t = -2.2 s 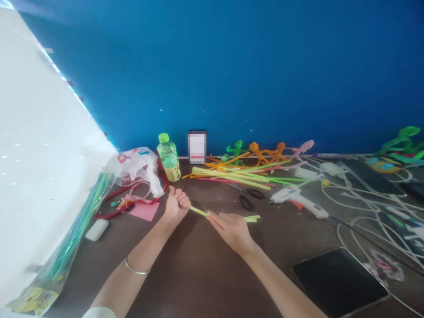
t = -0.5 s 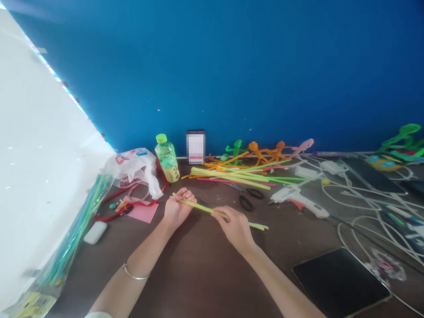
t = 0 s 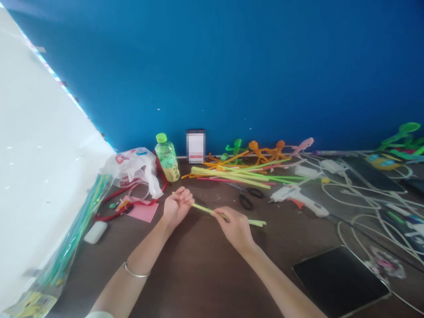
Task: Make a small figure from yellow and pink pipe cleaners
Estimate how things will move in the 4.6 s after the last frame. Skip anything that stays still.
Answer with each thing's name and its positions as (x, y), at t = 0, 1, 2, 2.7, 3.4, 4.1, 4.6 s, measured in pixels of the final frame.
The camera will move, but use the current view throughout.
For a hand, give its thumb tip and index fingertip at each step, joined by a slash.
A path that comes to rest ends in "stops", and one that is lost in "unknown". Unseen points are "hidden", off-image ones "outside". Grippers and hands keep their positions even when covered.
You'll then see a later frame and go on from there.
pair of yellow pipe cleaners: (215, 214) (200, 212) (205, 211) (216, 207) (216, 217) (219, 214) (217, 212)
left hand: (182, 198)/(177, 195) (183, 184)/(187, 192) (186, 186)/(191, 194) (205, 210)/(214, 204) (211, 216)/(211, 218) (207, 217)/(215, 216) (214, 212)/(214, 221)
right hand: (215, 212)/(214, 214) (219, 223)/(213, 224) (211, 215)/(206, 207) (220, 208)/(217, 211) (223, 219)/(222, 220) (228, 215)/(221, 221) (232, 216)/(217, 213)

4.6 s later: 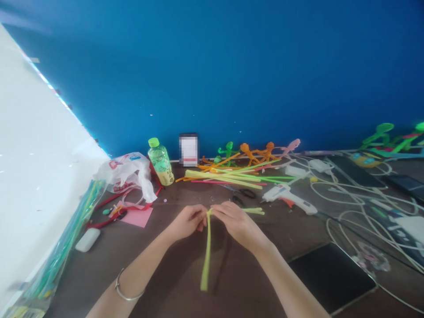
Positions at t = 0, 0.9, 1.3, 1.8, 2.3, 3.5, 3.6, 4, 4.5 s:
pair of yellow pipe cleaners: (209, 214) (209, 211) (215, 228) (213, 224) (209, 214) (211, 206) (210, 205) (211, 207) (213, 210)
left hand: (206, 214)/(206, 223) (208, 212)/(204, 219) (208, 223)/(211, 231) (206, 222)/(212, 229) (208, 211)/(203, 219) (211, 212)/(213, 216) (210, 209)/(215, 211) (210, 210)/(216, 207) (208, 211)/(210, 214)
right hand: (223, 216)/(209, 214) (217, 212)/(214, 213) (222, 223)/(220, 229) (217, 226)/(217, 234) (226, 220)/(209, 216) (218, 211)/(213, 207) (218, 210)/(213, 207) (214, 209)/(213, 209) (213, 213)/(216, 215)

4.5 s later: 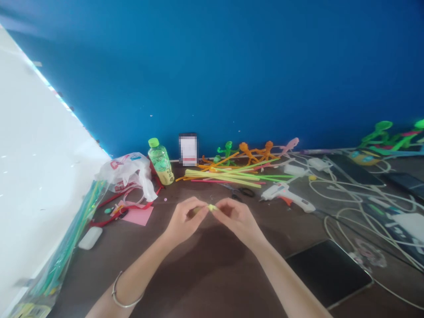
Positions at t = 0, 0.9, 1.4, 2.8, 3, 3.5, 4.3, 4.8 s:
left hand: (207, 209)/(209, 212) (206, 213)/(202, 222) (206, 211)/(203, 219) (206, 208)/(201, 215) (205, 208)/(203, 214) (208, 211)/(208, 216) (210, 208)/(215, 205) (214, 213)/(220, 203)
right hand: (212, 211)/(215, 213) (216, 216)/(207, 218) (218, 211)/(215, 207) (219, 216)/(208, 209) (219, 217)/(207, 212) (212, 214)/(209, 210) (214, 210)/(214, 208) (217, 205)/(217, 201)

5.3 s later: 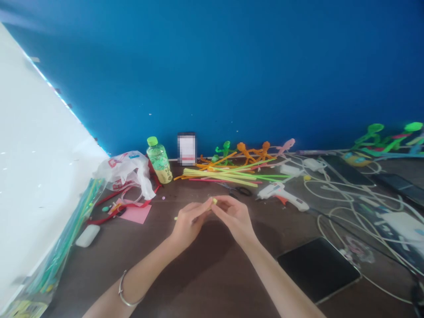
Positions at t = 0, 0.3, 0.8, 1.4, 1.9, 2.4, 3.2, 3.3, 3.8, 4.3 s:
pair of yellow pipe cleaners: (214, 202) (212, 204) (212, 207) (211, 208) (210, 209) (205, 215) (211, 208) (210, 208) (212, 204) (207, 202)
left hand: (206, 213)/(212, 198) (207, 211)/(211, 208) (202, 208)/(207, 203) (208, 219)/(213, 212) (204, 212)/(206, 206) (207, 208)/(202, 212) (208, 211)/(214, 220) (206, 209)/(212, 220) (207, 209)/(208, 215) (204, 205)/(203, 217)

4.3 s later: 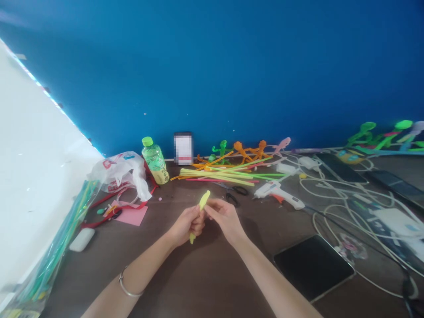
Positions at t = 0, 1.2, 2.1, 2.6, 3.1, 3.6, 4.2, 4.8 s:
left hand: (201, 206)/(199, 217) (199, 209)/(199, 222) (198, 215)/(202, 205) (197, 214)/(201, 205) (194, 213)/(200, 200) (199, 210)/(204, 206) (189, 205)/(192, 202) (193, 212)/(196, 208)
right hand: (205, 206)/(204, 203) (214, 200)/(211, 204) (213, 203)/(209, 200) (212, 204)/(209, 197) (207, 203)/(210, 201) (208, 204)/(206, 202) (208, 207)/(206, 209) (202, 212)/(200, 215)

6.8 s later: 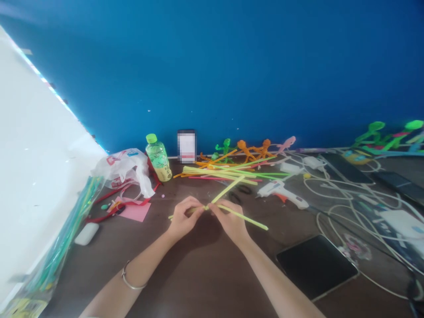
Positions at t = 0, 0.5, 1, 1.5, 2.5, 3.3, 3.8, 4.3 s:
pair of yellow pipe cleaners: (209, 207) (200, 204) (201, 207) (206, 210) (205, 205) (208, 209) (205, 207) (201, 204)
left hand: (202, 210)/(204, 210) (196, 200)/(197, 203) (198, 203)/(197, 208) (202, 207)/(201, 213) (201, 206)/(201, 211) (202, 208)/(203, 210) (199, 204)/(199, 207) (197, 203)/(197, 207)
right hand: (209, 205)/(210, 211) (202, 207)/(198, 214) (207, 212)/(203, 209) (213, 200)/(210, 203) (211, 211)/(206, 205) (208, 207)/(208, 211) (203, 210)/(202, 211) (200, 212)/(199, 220)

